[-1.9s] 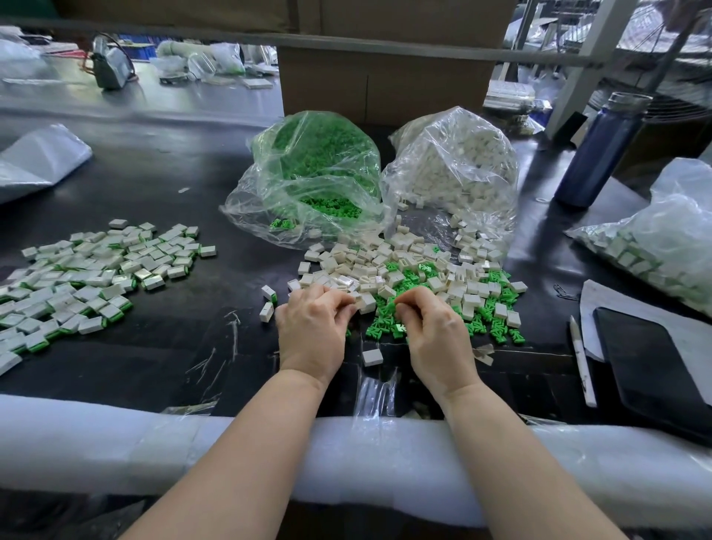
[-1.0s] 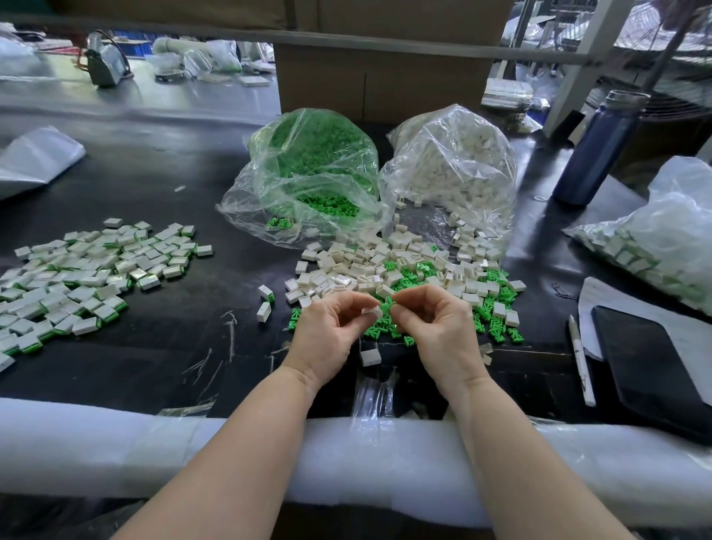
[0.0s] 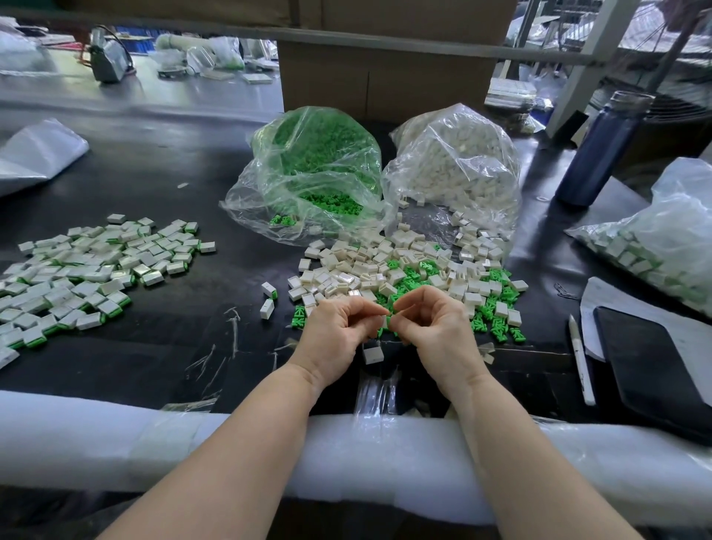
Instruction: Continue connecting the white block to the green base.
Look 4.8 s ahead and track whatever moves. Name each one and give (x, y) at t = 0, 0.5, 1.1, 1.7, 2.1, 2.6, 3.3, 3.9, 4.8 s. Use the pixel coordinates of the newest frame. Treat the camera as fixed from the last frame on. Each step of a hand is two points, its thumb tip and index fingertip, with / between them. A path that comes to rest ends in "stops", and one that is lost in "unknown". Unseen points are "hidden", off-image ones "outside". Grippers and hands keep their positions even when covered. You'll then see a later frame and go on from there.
left hand: (383, 320)/(393, 315) (382, 328)/(390, 321) (386, 331)/(393, 326) (389, 320)/(391, 308) (383, 307)/(390, 319) (385, 313)/(390, 323) (383, 304)/(386, 308) (386, 320)/(389, 319) (387, 312)/(392, 315)
right hand: (386, 320)/(393, 311) (384, 332)/(392, 321) (386, 336)/(390, 322) (392, 308)/(391, 307) (390, 308)/(389, 318) (389, 312)/(390, 325) (393, 305)/(388, 301) (388, 317)/(390, 326) (390, 307)/(391, 312)

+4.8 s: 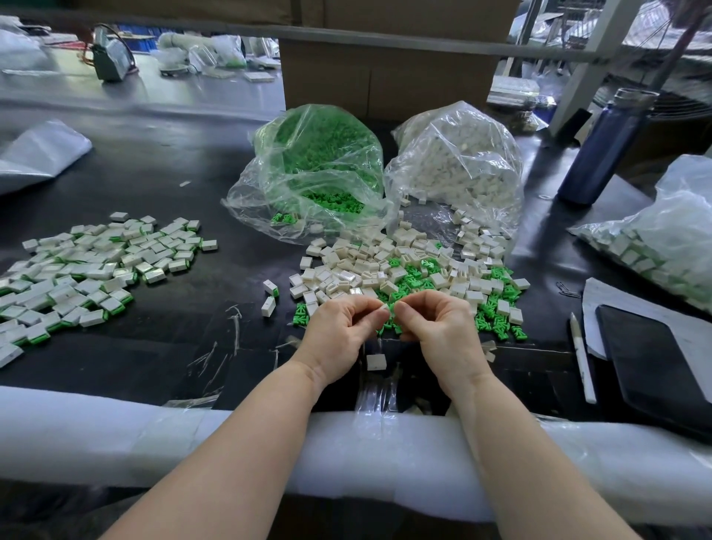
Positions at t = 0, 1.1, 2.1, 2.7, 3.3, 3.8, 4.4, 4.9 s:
white plastic block: hidden hidden hidden hidden hidden (388, 312) (383, 301) (306, 264)
green plastic base: (390, 308) hidden hidden hidden hidden (391, 313) (386, 304) (307, 269)
left hand: (388, 310)/(393, 313) (393, 309)/(398, 311) (396, 319)/(404, 310) (395, 320)/(403, 314) (390, 326)/(401, 320) (393, 314)/(398, 311) (386, 308)/(389, 298) (303, 272)/(302, 254)
right hand: (392, 304)/(392, 310) (389, 305)/(390, 311) (381, 303)/(369, 312) (379, 304)/(370, 314) (379, 307)/(373, 319) (387, 295)/(375, 307) (393, 298)/(394, 301) (391, 305)/(394, 309)

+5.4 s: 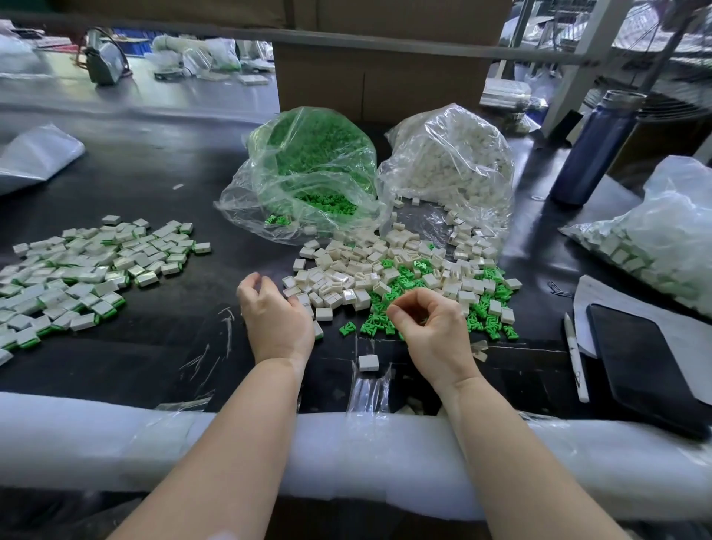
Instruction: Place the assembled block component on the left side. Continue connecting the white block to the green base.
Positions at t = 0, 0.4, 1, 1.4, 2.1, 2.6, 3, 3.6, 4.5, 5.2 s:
white plastic block: (287, 272) (279, 277) (266, 284) stops
white plastic block: (324, 314) (324, 314) (336, 311) (364, 302) (372, 310) (370, 308) (369, 308) (371, 313) (375, 326) hidden
left hand: (286, 292)/(271, 283) (315, 300)/(313, 297) (341, 304)/(325, 300) (370, 307)/(366, 298) (375, 310)/(378, 304) (372, 307)/(384, 297) (376, 310)/(385, 297) (373, 310)/(373, 302) (373, 318)/(385, 320) (375, 305)/(380, 307)
right hand: (386, 307)/(389, 311) (380, 319)/(377, 316) (371, 316)/(371, 314) (399, 296)/(395, 300) (385, 308)/(382, 299) (389, 307)/(387, 302) (388, 306)/(387, 301) (377, 314)/(379, 313) (377, 324)/(384, 318) (381, 306)/(381, 312)

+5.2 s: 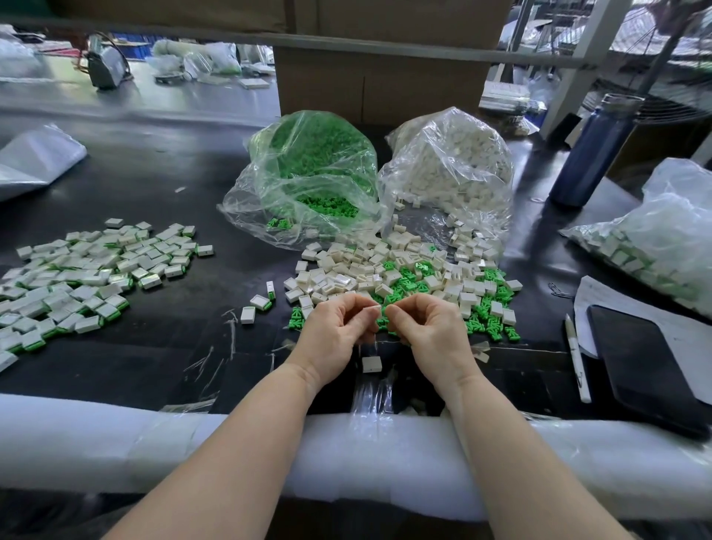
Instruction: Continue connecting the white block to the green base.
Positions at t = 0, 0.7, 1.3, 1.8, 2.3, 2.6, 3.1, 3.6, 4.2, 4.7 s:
left hand: (377, 307)/(382, 309) (380, 323)/(387, 327) (380, 309)/(386, 306) (383, 317)/(385, 311) (383, 319)/(390, 311) (391, 325)/(396, 314) (390, 330)/(396, 321) stops
right hand: (383, 308)/(384, 314) (383, 318)/(385, 328) (404, 304)/(397, 298) (383, 313)/(382, 315) (379, 299)/(371, 310) (374, 307)/(365, 317) (374, 311)/(366, 317) stops

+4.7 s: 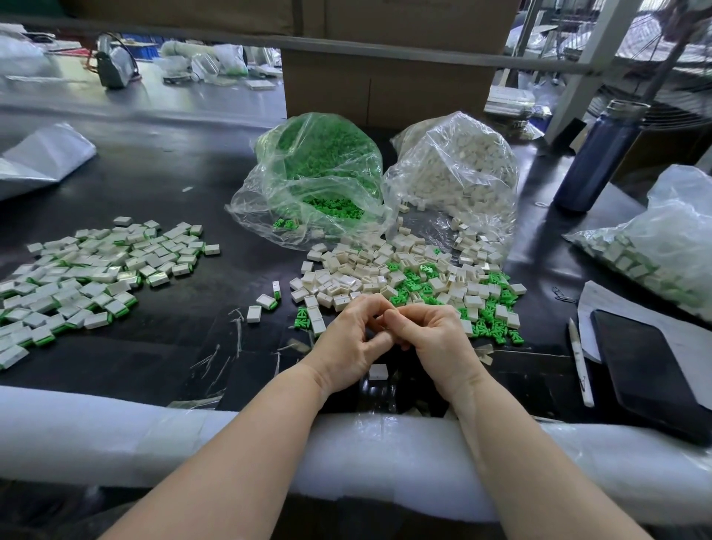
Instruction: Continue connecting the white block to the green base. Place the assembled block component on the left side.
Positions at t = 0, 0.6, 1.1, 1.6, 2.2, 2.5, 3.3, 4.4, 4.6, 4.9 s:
white plastic block: hidden hidden hidden (381, 311) (385, 316) (386, 341) (391, 382) stops
green plastic base: hidden hidden hidden (384, 308) (385, 307) (386, 330) (388, 393) stops
white plastic block: hidden hidden hidden hidden hidden (369, 298) (369, 300) (378, 312) stops
left hand: (394, 330)/(401, 323) (397, 330)/(402, 323) (394, 326)/(401, 319) (384, 314)/(389, 306) (383, 313)/(387, 306) (387, 331)/(393, 330) (366, 312)/(373, 301) (383, 312)/(385, 303) stops
right hand: (380, 315)/(373, 321) (379, 314)/(373, 321) (380, 307)/(371, 321) (387, 313)/(387, 311) (389, 308)/(387, 310) (415, 293)/(410, 301) (400, 325)/(397, 319) (397, 307)/(395, 299) (393, 309)/(390, 303) (391, 309)/(393, 305)

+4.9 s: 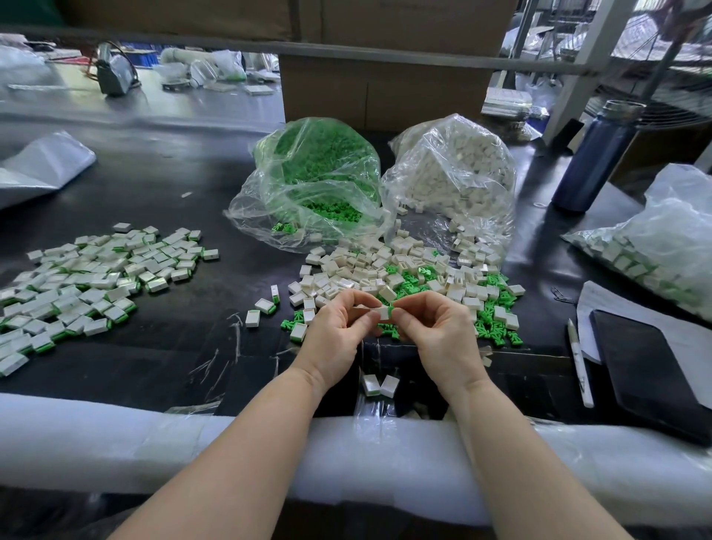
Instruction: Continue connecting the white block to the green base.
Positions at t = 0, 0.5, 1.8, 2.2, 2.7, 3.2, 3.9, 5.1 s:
white plastic block: (380, 313) (381, 319) (383, 326) (384, 331) hidden hidden hidden hidden
green plastic base: (390, 311) (390, 318) (389, 323) (389, 320) (388, 316) (389, 324) (391, 329) (384, 318)
left hand: (379, 311)/(382, 307) (377, 313)/(389, 309) (381, 324)/(392, 321) (383, 325)/(395, 325) (383, 310)/(390, 317) (386, 322)/(389, 333) (386, 327)/(386, 338) (380, 318)/(388, 311)
right hand: (389, 311)/(391, 307) (388, 317)/(393, 312) (385, 326)/(394, 318) (383, 329)/(391, 322) (390, 311)/(389, 314) (389, 320)/(388, 329) (388, 324)/(389, 334) (388, 305)/(382, 305)

